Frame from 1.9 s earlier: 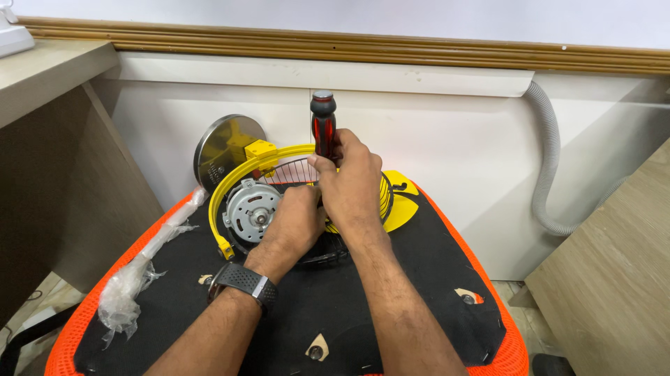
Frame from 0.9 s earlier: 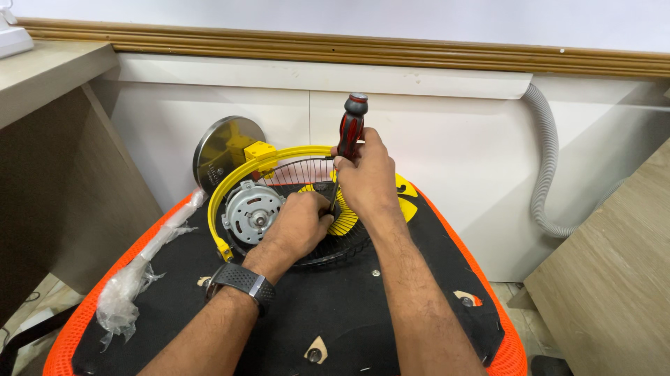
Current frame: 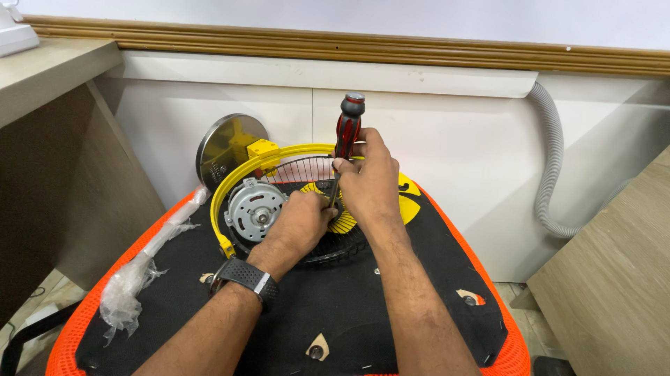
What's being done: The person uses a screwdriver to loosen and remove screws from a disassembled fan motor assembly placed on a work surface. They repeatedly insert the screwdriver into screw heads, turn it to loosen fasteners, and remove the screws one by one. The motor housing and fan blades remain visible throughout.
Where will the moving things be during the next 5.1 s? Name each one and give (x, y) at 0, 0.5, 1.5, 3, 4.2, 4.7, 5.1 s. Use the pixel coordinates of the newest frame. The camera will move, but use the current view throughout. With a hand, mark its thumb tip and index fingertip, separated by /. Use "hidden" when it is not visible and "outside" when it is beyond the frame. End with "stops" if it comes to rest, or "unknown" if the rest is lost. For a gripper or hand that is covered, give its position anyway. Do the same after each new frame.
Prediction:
red and black screwdriver: (343, 148) (352, 153) (363, 151) (357, 154) (364, 155) (363, 152) (353, 149)
right hand: (340, 162)/(351, 141) (338, 164)/(353, 148) (349, 161)/(360, 148) (336, 166)/(359, 161) (344, 158)/(361, 156) (345, 156)/(363, 155) (336, 162)/(353, 155)

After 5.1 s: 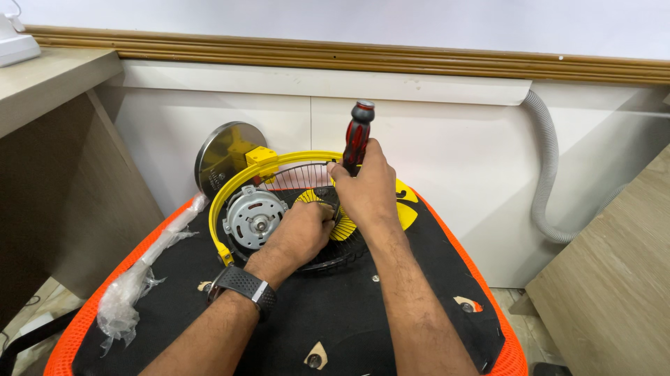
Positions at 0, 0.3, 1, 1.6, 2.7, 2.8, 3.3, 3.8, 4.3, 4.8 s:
right hand: (336, 169)/(353, 162) (337, 170)/(356, 162) (337, 175)/(355, 168) (338, 168)/(348, 156) (341, 175)/(357, 165) (338, 173)/(362, 167) (339, 178)/(356, 170) (339, 174)/(355, 161) (336, 182)/(361, 180) (338, 178)/(351, 160)

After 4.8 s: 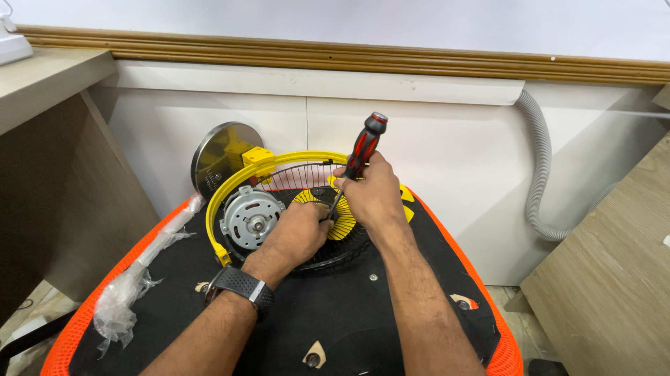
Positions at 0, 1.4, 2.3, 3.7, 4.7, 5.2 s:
red and black screwdriver: (356, 163) (350, 166) (344, 167) (375, 182) (364, 175) (361, 176)
left hand: (329, 224)/(328, 220) (331, 223)/(325, 221) (333, 214)/(322, 218) (325, 210)/(323, 211) (291, 198)/(262, 164) (267, 234)/(248, 192)
right hand: (335, 178)/(348, 160) (335, 187)/(349, 169) (337, 183)/(347, 164) (365, 168)/(382, 174) (362, 164)/(366, 170) (361, 164)/(365, 170)

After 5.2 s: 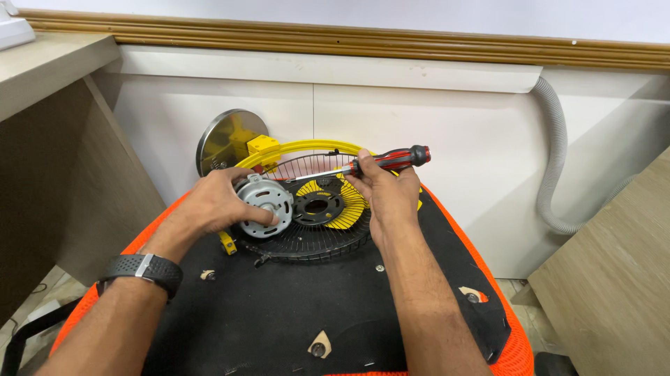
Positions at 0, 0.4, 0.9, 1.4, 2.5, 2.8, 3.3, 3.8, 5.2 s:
red and black screwdriver: (366, 165) (382, 163) (374, 164) (358, 161) (347, 162) stops
round silver fan motor: (263, 207) (265, 191) (282, 190) (277, 190) stops
left hand: (270, 224)/(251, 181) (275, 199)/(242, 167) (301, 207)/(247, 167) (297, 201)/(248, 166) (296, 201)/(264, 163) stops
right hand: (366, 153)/(370, 159) (376, 154)/(396, 155) (373, 153)/(375, 157) (361, 156)/(367, 157) (349, 161)/(374, 151) (359, 152)/(365, 152) (350, 167)/(359, 152) (378, 142)/(370, 161) (363, 147)/(362, 158)

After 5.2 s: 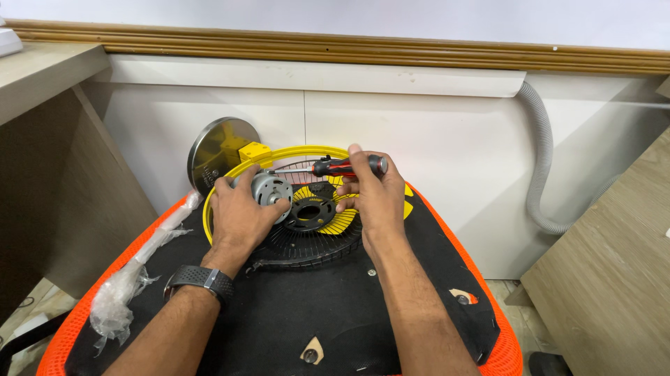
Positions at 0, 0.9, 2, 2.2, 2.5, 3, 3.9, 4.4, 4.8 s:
right hand: (354, 152)/(354, 163) (348, 163)/(365, 165) (366, 153)/(356, 180) (352, 164)/(357, 175) (341, 156)/(360, 159) (358, 162)/(363, 173) (352, 170)/(366, 170) (349, 172)/(362, 173) (359, 164)/(357, 189)

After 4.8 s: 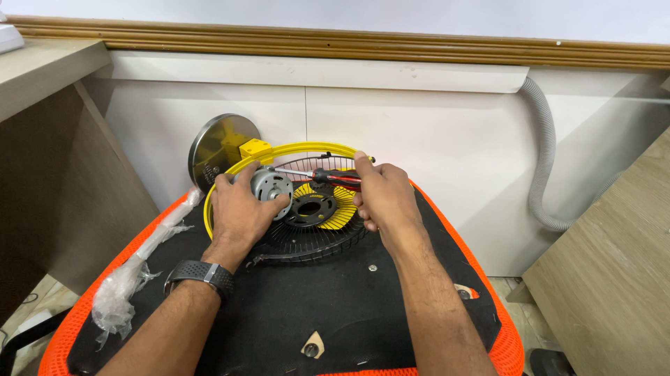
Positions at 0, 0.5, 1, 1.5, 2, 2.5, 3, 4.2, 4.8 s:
right hand: (359, 160)/(357, 185) (356, 159)/(362, 178) (353, 170)/(366, 173) (356, 170)/(358, 170) (361, 159)/(358, 169) (359, 165)/(363, 175) (345, 182)/(356, 161) (352, 161)/(368, 165) (349, 180)/(362, 163)

